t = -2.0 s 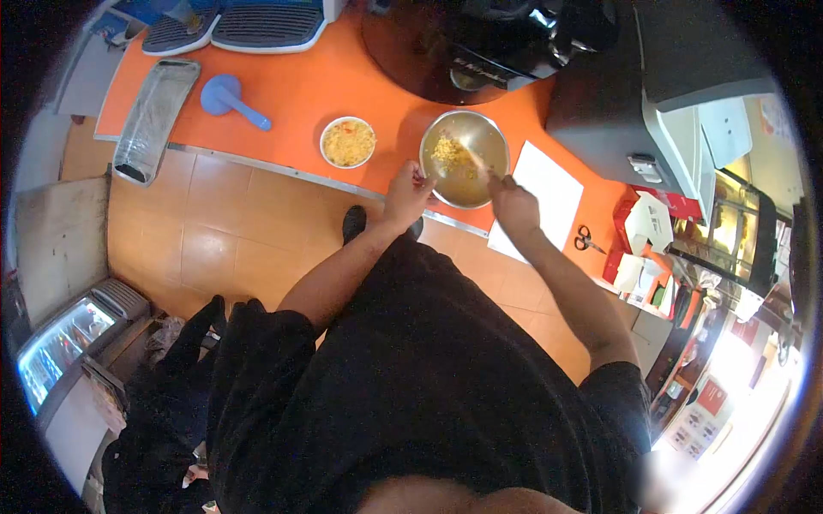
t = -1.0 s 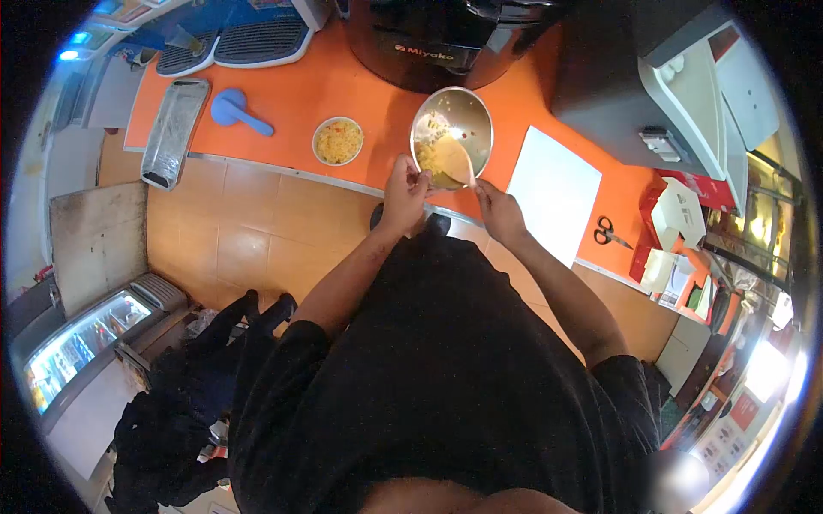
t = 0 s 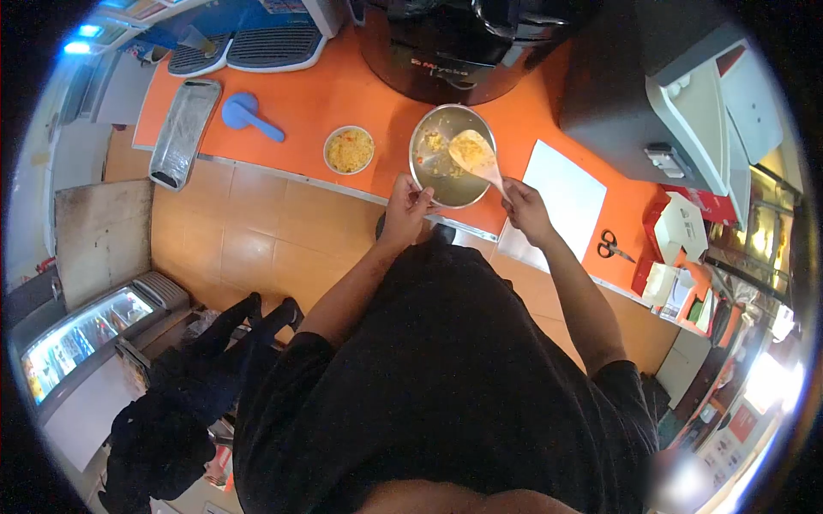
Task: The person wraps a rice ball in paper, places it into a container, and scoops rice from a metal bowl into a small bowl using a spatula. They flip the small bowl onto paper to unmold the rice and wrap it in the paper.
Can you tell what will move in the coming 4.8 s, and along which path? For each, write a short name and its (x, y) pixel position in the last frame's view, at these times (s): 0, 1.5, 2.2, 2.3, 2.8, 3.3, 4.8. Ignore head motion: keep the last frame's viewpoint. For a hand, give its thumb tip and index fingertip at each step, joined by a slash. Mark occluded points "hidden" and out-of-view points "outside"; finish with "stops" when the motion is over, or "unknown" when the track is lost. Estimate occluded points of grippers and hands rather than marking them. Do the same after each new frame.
pink rice spatula: (481, 162) (406, 141) (431, 142) (435, 147) (527, 153) (476, 157) (470, 158)
small white bowl: (348, 150) (348, 150) (382, 142) (406, 138) (468, 146) (463, 149) (422, 144)
yellow rice ball: hidden hidden hidden hidden (464, 143) (452, 158) (416, 142)
left hand: (430, 189)/(421, 189) (363, 179)/(311, 154) (403, 168)/(353, 115) (424, 167)/(377, 108) (470, 178)/(445, 115) (430, 124)/(464, 122) (394, 117)/(430, 117)
right hand: (507, 184)/(495, 186) (422, 162)/(417, 160) (439, 178)/(441, 159) (453, 192)/(445, 166) (546, 185)/(538, 186) (497, 170)/(496, 197) (488, 160)/(485, 156)

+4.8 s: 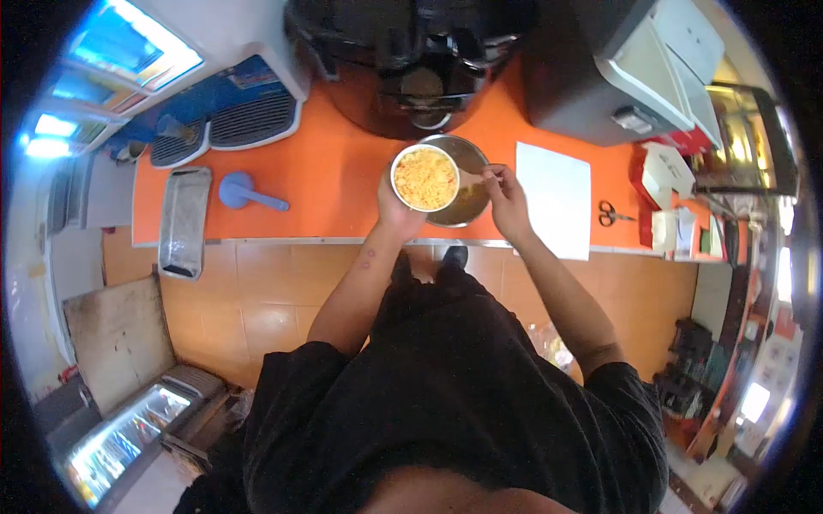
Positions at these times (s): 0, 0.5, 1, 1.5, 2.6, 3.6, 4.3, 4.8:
small white bowl: (424, 179) (547, 260) (591, 212) (587, 192) (560, 203) (428, 244) (332, 201) (332, 201)
yellow rice ball: (424, 179) (545, 260) (587, 212) hidden hidden (557, 204) stops
left hand: (393, 161)/(424, 152) (533, 226)/(534, 219) (535, 228)/(538, 201) (527, 201)/(525, 178) (489, 217)/(481, 203) (415, 255)/(416, 248) (320, 226)/(312, 228) (562, 244)/(557, 230)
right hand: (485, 176)/(481, 173) (563, 251)/(539, 238) (610, 204)/(588, 197) (586, 191)/(587, 174) (552, 218)/(559, 190) (486, 214)/(465, 218) (576, 254)/(577, 250) (581, 240)/(578, 238)

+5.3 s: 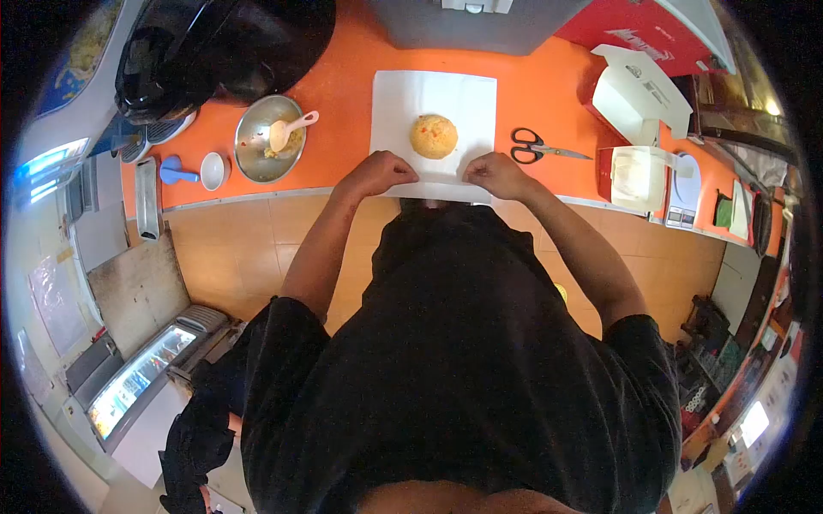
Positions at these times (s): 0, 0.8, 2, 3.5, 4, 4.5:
white wrapping paper sheet: (433, 132) (432, 142) (432, 143) (429, 142) (431, 154) (434, 158)
left hand: (414, 180)/(412, 178) (385, 201)/(390, 196) (419, 190)/(430, 171) (398, 143)/(401, 133) (393, 159)/(397, 151) (397, 171)/(403, 164)
right hand: (465, 178)/(469, 179) (478, 209)/(474, 203) (489, 148)/(486, 155) (443, 146)/(446, 138) (476, 157)/(464, 146) (473, 175)/(465, 166)

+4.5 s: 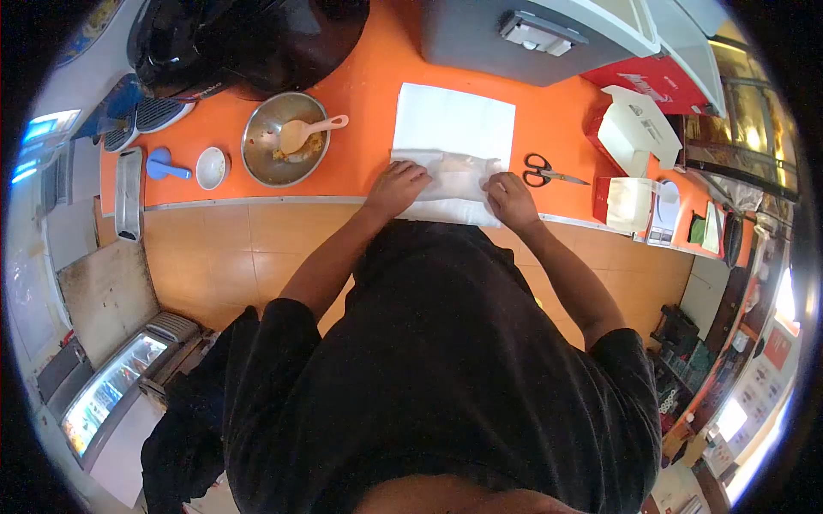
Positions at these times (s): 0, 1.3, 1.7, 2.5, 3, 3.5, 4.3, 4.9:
white wrapping paper sheet: (453, 176) (452, 160) (451, 160) (452, 155) (446, 164) (446, 168) (447, 168) (450, 174)
left hand: (419, 186)/(425, 179) (434, 165)/(432, 154) (448, 204)/(457, 179) (452, 200)/(460, 179) (451, 199)/(459, 179) (445, 199)/(454, 181) (448, 197)/(454, 179) (431, 179)/(437, 164)
right hand: (491, 195)/(486, 187) (481, 173)/(489, 176) (484, 174)/(491, 178) (455, 133)/(462, 119) (454, 152)/(453, 145) (460, 176)/(458, 165) (475, 177)/(471, 171) (483, 188)/(471, 182)

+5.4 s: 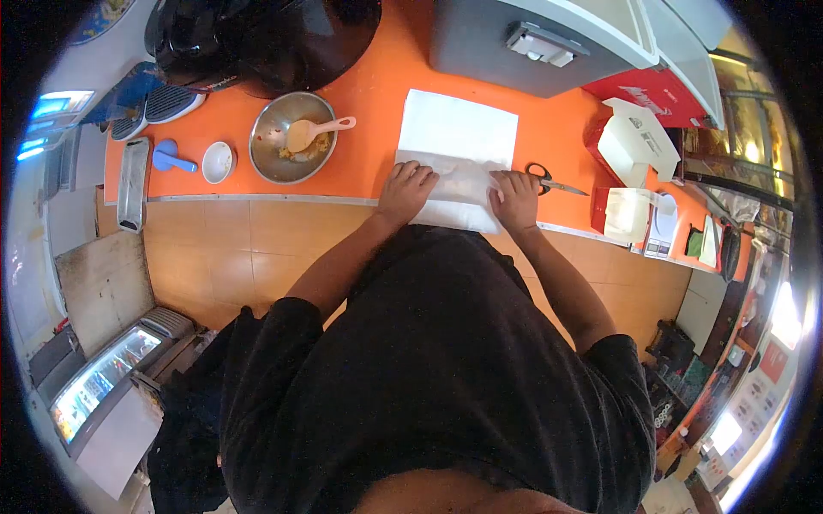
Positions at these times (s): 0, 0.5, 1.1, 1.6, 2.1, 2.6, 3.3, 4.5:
left hand: (428, 187)/(433, 175) (426, 187)/(433, 177) (425, 187)/(430, 178) (427, 200)/(433, 183) (428, 184)/(428, 182) (429, 167)/(427, 156) (433, 164)/(432, 163) (451, 196)/(459, 162)
right hand: (495, 189)/(496, 175) (501, 198)/(500, 184) (483, 200)/(478, 190) (475, 211)/(476, 194) (479, 193)/(479, 188) (473, 182)/(481, 159) (482, 184)/(483, 177) (460, 199)/(481, 177)

